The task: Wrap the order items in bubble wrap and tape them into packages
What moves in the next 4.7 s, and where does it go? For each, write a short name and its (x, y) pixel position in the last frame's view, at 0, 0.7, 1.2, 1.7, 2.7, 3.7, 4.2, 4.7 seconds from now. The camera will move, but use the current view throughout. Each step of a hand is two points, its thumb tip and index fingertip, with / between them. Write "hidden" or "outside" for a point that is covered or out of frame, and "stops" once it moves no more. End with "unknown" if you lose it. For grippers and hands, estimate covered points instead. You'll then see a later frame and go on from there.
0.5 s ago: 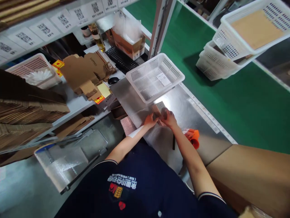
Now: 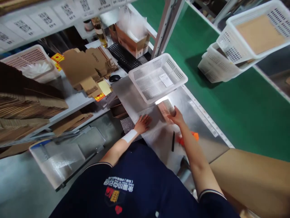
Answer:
small pinkish product box: (166, 111) (158, 114) (155, 114) (165, 111) (155, 117) (146, 120) (149, 123) (183, 141)
clear bubble wrap sheet: (138, 122) (139, 122) (139, 124) (151, 119) (146, 122) (144, 120) (151, 125) (190, 148)
left hand: (149, 128)/(151, 120) (149, 127)/(151, 120) (143, 125)/(145, 118) (146, 130)/(148, 122) (141, 129)/(144, 123) (145, 123)/(145, 125) (153, 122)/(153, 123) (184, 127)/(180, 128)
right hand: (167, 116)/(172, 106) (153, 122)/(157, 113) (155, 121)/(163, 111) (167, 117)/(174, 109) (156, 124)/(163, 117) (150, 124)/(153, 124) (156, 128)/(155, 123) (194, 149)/(184, 138)

